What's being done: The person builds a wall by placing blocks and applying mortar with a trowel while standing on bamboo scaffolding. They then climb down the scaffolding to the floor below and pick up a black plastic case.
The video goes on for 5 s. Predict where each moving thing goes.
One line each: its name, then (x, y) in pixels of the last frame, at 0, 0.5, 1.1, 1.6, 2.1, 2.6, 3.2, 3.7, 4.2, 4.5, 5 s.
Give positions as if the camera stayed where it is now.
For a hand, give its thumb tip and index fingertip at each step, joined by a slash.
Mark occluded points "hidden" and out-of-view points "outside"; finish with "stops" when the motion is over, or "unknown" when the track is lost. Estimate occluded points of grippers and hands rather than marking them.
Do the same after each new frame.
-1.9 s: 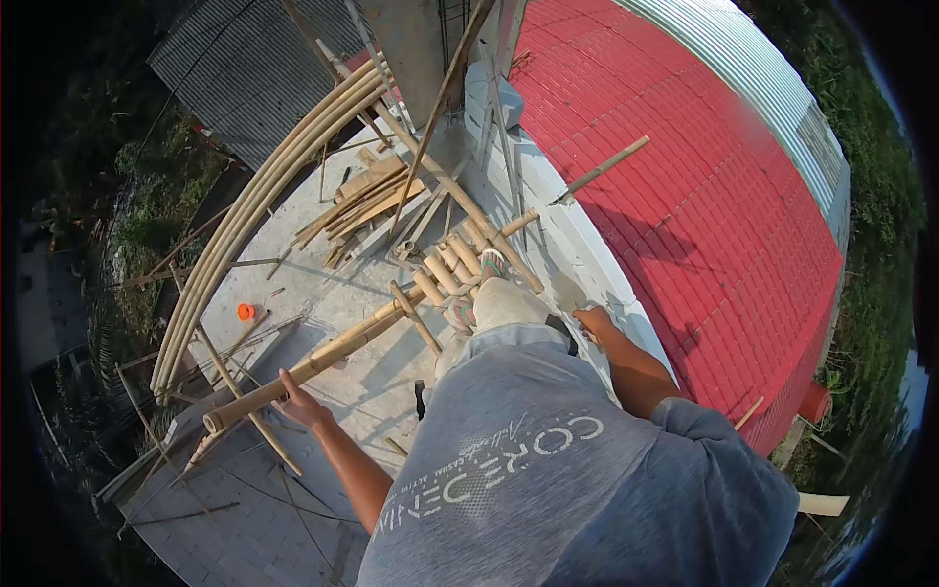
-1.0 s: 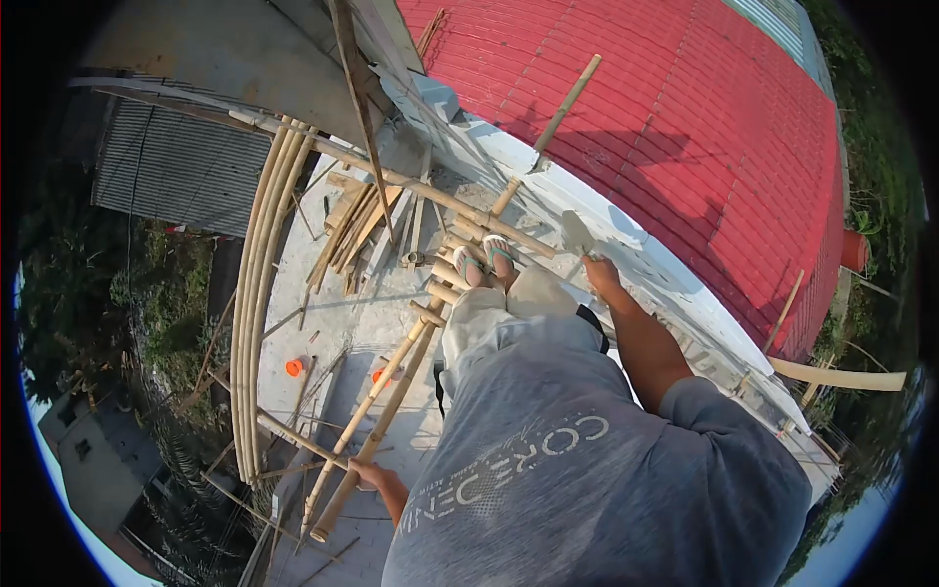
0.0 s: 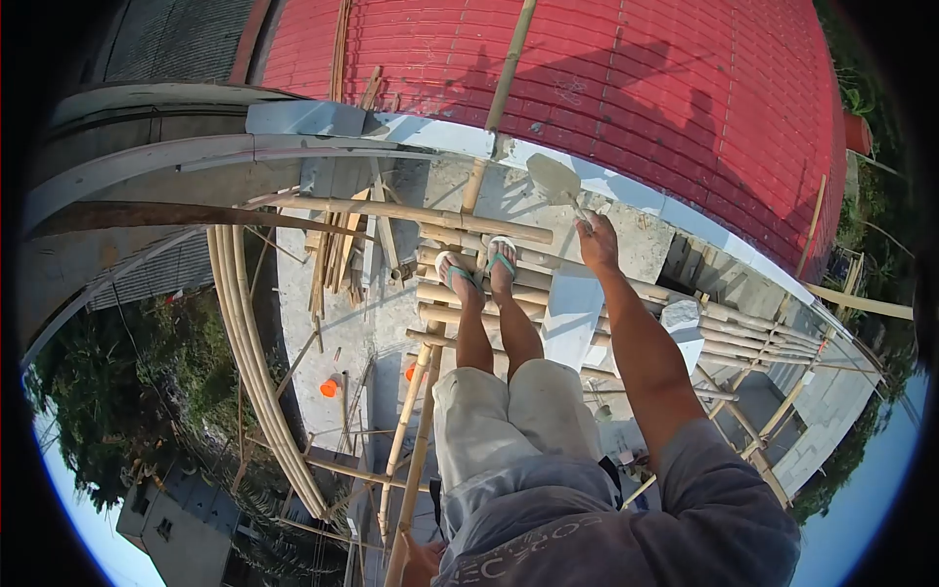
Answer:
metal trowel with wooden handle: (563, 188) (467, 130) stops
left hand: (400, 518)/(416, 518) (412, 343)/(418, 335) (396, 281)/(401, 278) (381, 155)/(385, 157) (383, 153)/(385, 154) (383, 158)/(384, 150) (374, 153)/(376, 153) (372, 162)/(377, 162) (338, 182)/(341, 182) (288, 161)/(296, 159) (281, 155)/(290, 152)
right hand: (577, 220)/(585, 211) (490, 139)/(497, 128) (478, 160)/(486, 139) (454, 225)/(457, 220) (430, 189)/(431, 189) (381, 146)/(382, 151) (390, 179)/(395, 169) (390, 152)/(394, 148) (384, 174)/(385, 168) (398, 144)/(400, 131) (435, 138)/(435, 105)

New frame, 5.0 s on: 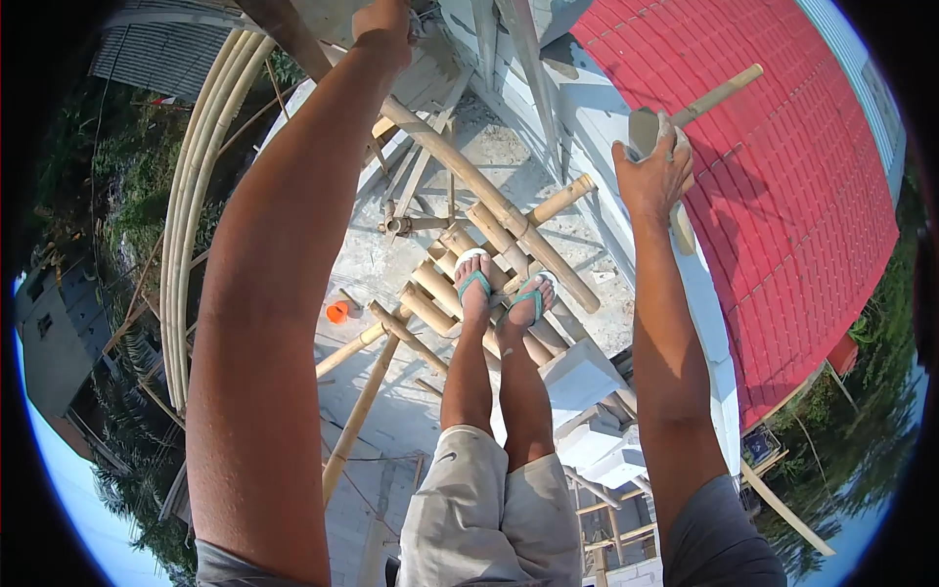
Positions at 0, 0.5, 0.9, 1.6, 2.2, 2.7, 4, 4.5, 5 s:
metal trowel with wooden handle: (648, 144) (656, 172) (613, 192) (691, 203) (707, 216) (709, 200) (686, 148) (691, 143) (740, 157)
left hand: outside (421, 5)/(412, 21) (428, 7)/(418, 15) outside outside outside outside outside/(435, 9) (479, 14)/(476, 26)
right hand: (625, 143)/(666, 112) (640, 201)/(662, 199) (620, 230)/(625, 233) (692, 246)/(687, 231) (702, 254)/(699, 239) (708, 244)/(704, 233) (693, 200)/(687, 194) (701, 193)/(693, 191) (754, 186)/(726, 171)

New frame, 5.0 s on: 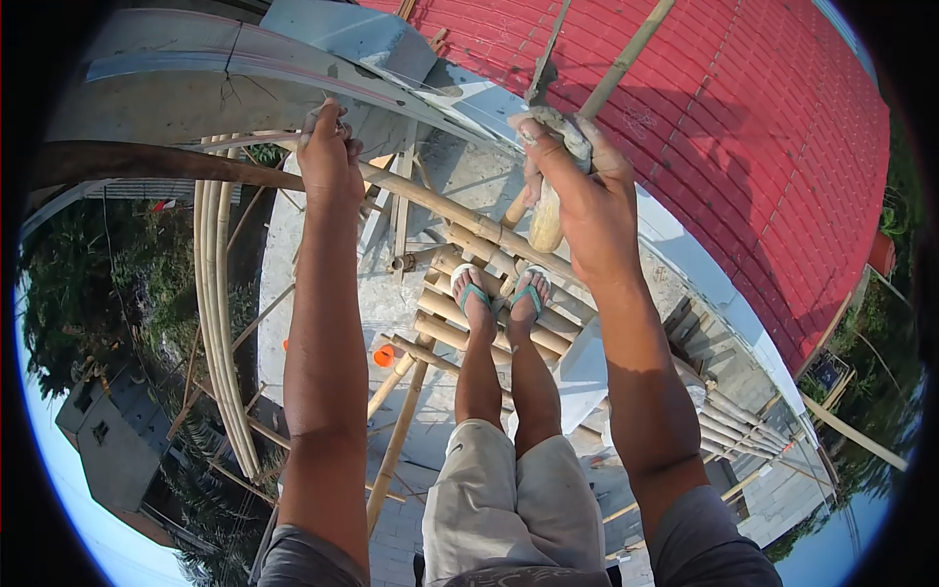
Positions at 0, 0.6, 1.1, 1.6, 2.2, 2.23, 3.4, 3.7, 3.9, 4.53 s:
metal trowel with wooden handle: (538, 106) (365, 114) (516, 111) outside hidden hidden (318, 73) (293, 79) (298, 83) (312, 100)
left hand: (334, 99)/(338, 108) (337, 90)/(350, 87) (339, 93)/(350, 97) (281, 79)/(287, 79) outside outside (311, 98)/(303, 87) (316, 112)/(314, 104) (300, 104)/(302, 90) (340, 123)/(326, 113)
right hand: (539, 127)/(530, 127) (388, 147)/(409, 142) (500, 160)/(509, 159) outside outside outside (299, 119)/(322, 108) (296, 121)/(303, 99) (302, 108)/(315, 101) (324, 121)/(325, 100)

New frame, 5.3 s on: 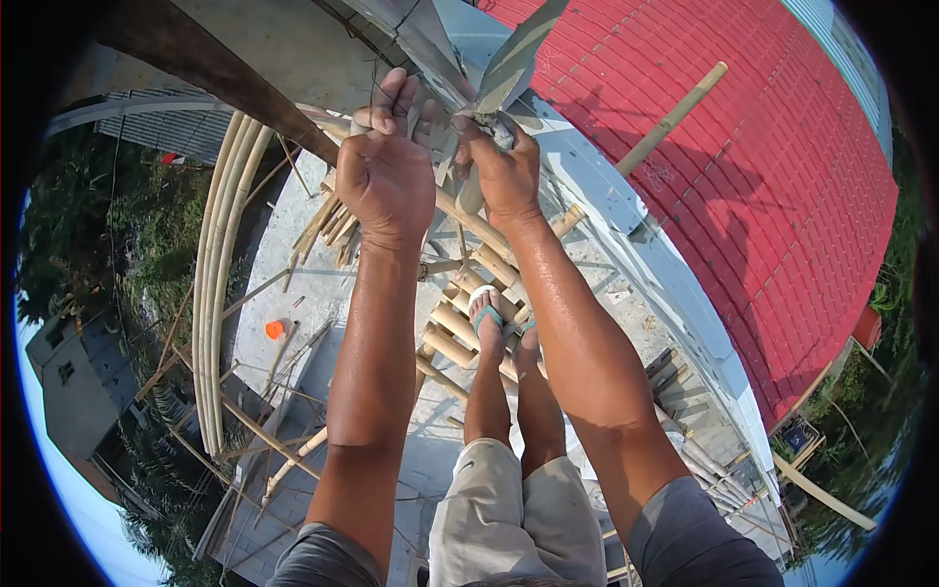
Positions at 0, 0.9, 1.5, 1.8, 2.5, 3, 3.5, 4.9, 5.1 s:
metal trowel with wooden handle: (493, 97) (506, 37) (591, 395) (601, 423) (582, 418) hidden hidden hidden hidden
left hand: (361, 126)/(388, 119) (476, 80)/(448, 77) (469, 72)/(428, 80) (467, 147)/(425, 143) (424, 339)/(420, 331) (409, 378)/(407, 371) (369, 449)/(367, 447) (462, 220)/(458, 184) (476, 226)/(463, 195)
right hand: (459, 119)/(463, 115) (498, 66)/(507, 83) (595, 429)/(602, 420) (586, 437)/(590, 440) (575, 418)/(584, 427) (609, 325)/(614, 314) (536, 283)/(535, 272) (530, 276)/(563, 250) (534, 274)/(555, 256)

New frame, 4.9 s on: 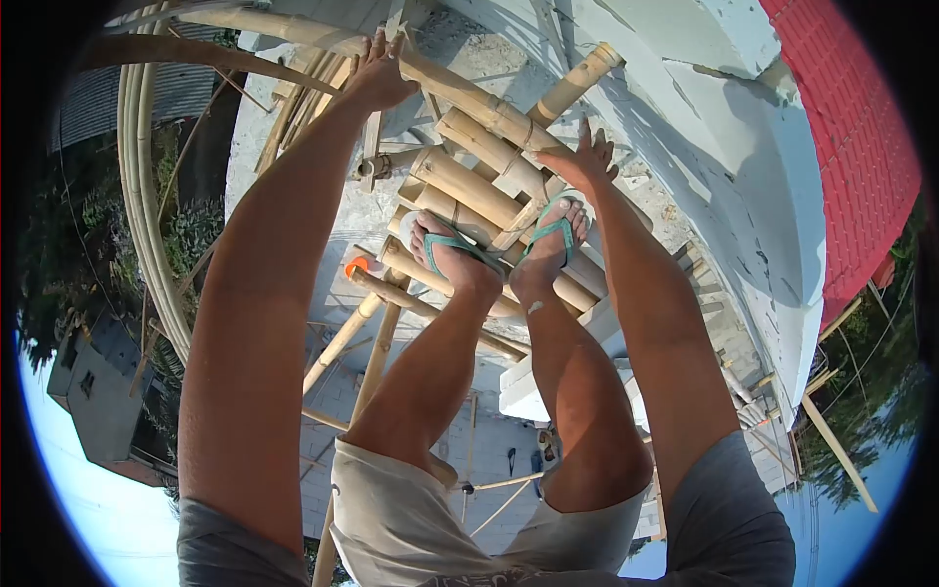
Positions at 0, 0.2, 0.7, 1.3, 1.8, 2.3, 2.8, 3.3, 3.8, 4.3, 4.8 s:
left hand: (413, 79)/(399, 28) (440, 86)/(415, 45) (436, 75)/(410, 45) (474, 89)/(411, 51) (466, 98)/(410, 47) (418, 74)/(386, 34) (430, 86)/(406, 52) (447, 84)/(430, 46) (450, 100)/(439, 57) (457, 105)/(449, 58) (454, 105)/(445, 72)

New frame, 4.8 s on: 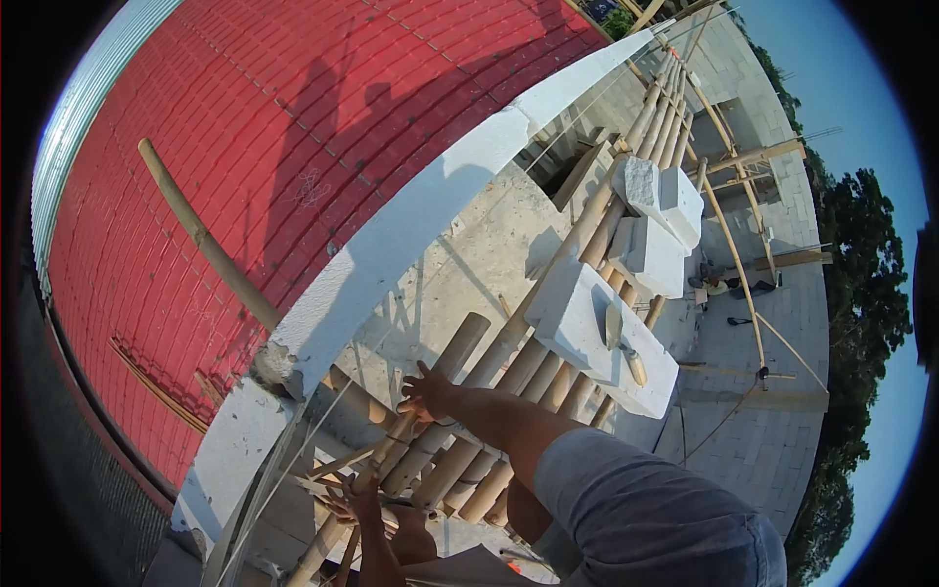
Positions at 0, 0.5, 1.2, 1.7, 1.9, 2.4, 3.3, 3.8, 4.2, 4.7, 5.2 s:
left hand: (377, 475)/(351, 474) (370, 470)/(351, 466) (375, 471)/(349, 476) (376, 472)/(350, 478) (376, 471)/(351, 475) (378, 477)/(350, 476) (382, 477)/(340, 478) (349, 525)/(327, 515) (348, 527)/(326, 525) stops
right hand: (416, 431)/(400, 408) (414, 433)/(402, 398) (438, 412)/(490, 385) unknown

